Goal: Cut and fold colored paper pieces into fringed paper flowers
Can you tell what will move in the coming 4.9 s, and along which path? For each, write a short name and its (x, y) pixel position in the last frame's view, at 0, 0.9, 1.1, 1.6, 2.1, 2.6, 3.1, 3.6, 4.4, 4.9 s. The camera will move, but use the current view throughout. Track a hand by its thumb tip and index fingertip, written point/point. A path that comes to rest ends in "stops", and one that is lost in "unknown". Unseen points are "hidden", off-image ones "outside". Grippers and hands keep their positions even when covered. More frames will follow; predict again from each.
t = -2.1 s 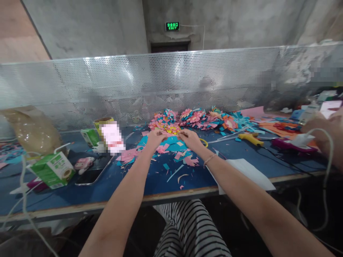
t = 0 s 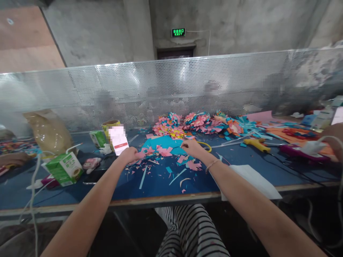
pink paper square: (135, 157) (135, 147) (136, 145) (139, 138) (162, 131) (180, 141) (176, 139) (176, 138) (178, 141) (180, 142)
left hand: (139, 157)/(137, 157) (136, 140)/(137, 143) (138, 139)/(140, 139) (139, 131)/(140, 132) (159, 125)/(161, 129) (177, 140)/(174, 138) (175, 139)/(173, 137) (177, 137)/(176, 139) (179, 139)/(177, 138) (179, 140)/(176, 138)
right hand: (183, 147)/(181, 149) (183, 147)/(181, 149) (184, 147)/(180, 149) (184, 148)/(180, 149) (180, 141)/(178, 141) (184, 137)/(183, 137) (183, 136)/(178, 134) (177, 141)/(176, 134) (181, 136)/(182, 137) (183, 135)/(181, 131)

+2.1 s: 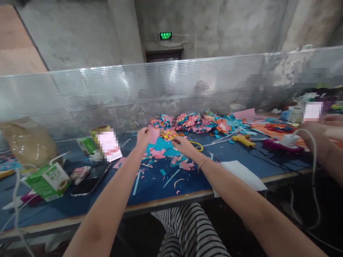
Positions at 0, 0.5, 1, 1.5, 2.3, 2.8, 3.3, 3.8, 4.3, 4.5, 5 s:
pink paper square: (153, 135) (172, 143) (168, 141) (168, 140) (170, 143) (172, 144) (170, 141) (168, 139) (165, 140) stops
left hand: (151, 128)/(153, 132) (170, 142)/(167, 140) (168, 142)/(165, 139) (169, 139)/(168, 141) (171, 142)/(169, 140) (171, 142)/(169, 140) (166, 142)/(163, 137) (167, 138)/(164, 140) (163, 136)/(163, 137) (162, 134)/(164, 135) (165, 138)/(164, 134)
right hand: (173, 143)/(171, 143) (176, 139)/(175, 139) (175, 138)/(170, 136) (169, 143)/(168, 136) (173, 138)/(174, 139) (174, 136)/(173, 133) (175, 141)/(174, 141) (171, 144)/(169, 140) (170, 146)/(164, 135) (169, 146)/(163, 136) (170, 142)/(167, 134)

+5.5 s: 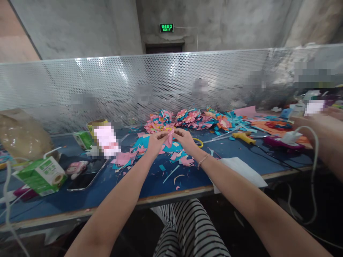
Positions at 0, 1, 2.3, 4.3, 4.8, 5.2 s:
left hand: (170, 136)/(170, 133) (171, 137)/(171, 135) (169, 136)/(170, 135) (166, 135)/(164, 137) (166, 134)/(164, 136) unknown
right hand: (172, 134)/(171, 133) (174, 132)/(174, 132) (170, 136)/(175, 139) (171, 139)/(170, 141) stops

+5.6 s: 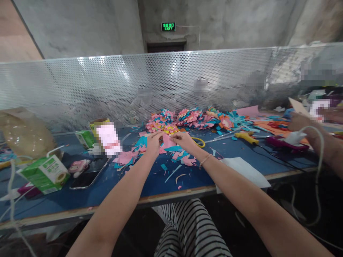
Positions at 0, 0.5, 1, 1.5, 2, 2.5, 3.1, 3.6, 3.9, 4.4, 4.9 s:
pink paper square: (168, 141) (169, 140) (167, 140) (176, 138) (168, 132) (164, 130) (158, 127) (162, 127) stops
scissors with red and yellow handles: (198, 141) (198, 141) (198, 141) (198, 141) (184, 137) (185, 136) (178, 137) stops
left hand: (164, 133)/(164, 133) (160, 130)/(160, 132) (165, 131)/(162, 137) (175, 142)/(173, 143) (170, 135)/(167, 138) (165, 131)/(164, 134) (161, 129)/(158, 131) (164, 130)/(162, 132) stops
right hand: (171, 139)/(171, 141) (172, 139)/(172, 140) (173, 138)/(174, 141) (177, 133)/(177, 134) (187, 144)/(190, 141) (188, 143)/(192, 142) (176, 141)/(180, 142) unknown

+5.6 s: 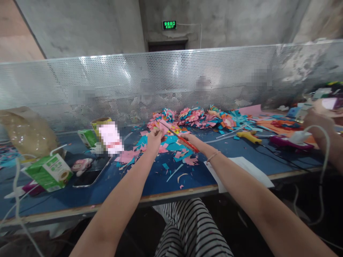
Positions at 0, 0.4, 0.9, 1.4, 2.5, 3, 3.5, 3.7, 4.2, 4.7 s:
pink paper square: (163, 127) (164, 128) (167, 130) (167, 130) (169, 132) (167, 133) (173, 136) stops
scissors with red and yellow handles: (177, 135) (178, 136) (180, 137) (179, 136) (180, 135) (184, 141) (202, 141) stops
left hand: (164, 128)/(163, 132) (165, 128)/(164, 132) (168, 131)/(167, 134) (169, 130)/(167, 133) (171, 131)/(168, 135) (169, 133)/(167, 134) (175, 137)/(170, 137) (176, 138)/(171, 138) (176, 137)/(175, 137) (177, 140)/(175, 137)
right hand: (177, 142)/(184, 143) (177, 141)/(183, 144) (177, 140)/(179, 143) (176, 140)/(181, 143) (176, 139)/(181, 142) (186, 140)/(188, 135) (177, 138)/(177, 140) (177, 137)/(178, 140) (176, 138)/(179, 140) (176, 139)/(175, 136)

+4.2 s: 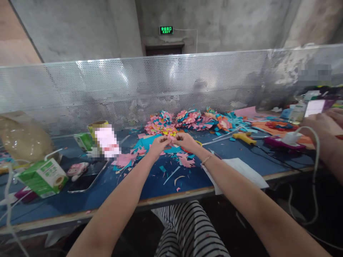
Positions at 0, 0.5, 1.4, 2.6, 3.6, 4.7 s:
left hand: (173, 139)/(171, 140) (173, 143)/(172, 139) (169, 139)/(170, 139) (176, 142)/(173, 144) stops
right hand: (172, 141)/(176, 142) (173, 142)/(171, 138) (177, 137)/(173, 135) (173, 137)/(174, 138) stops

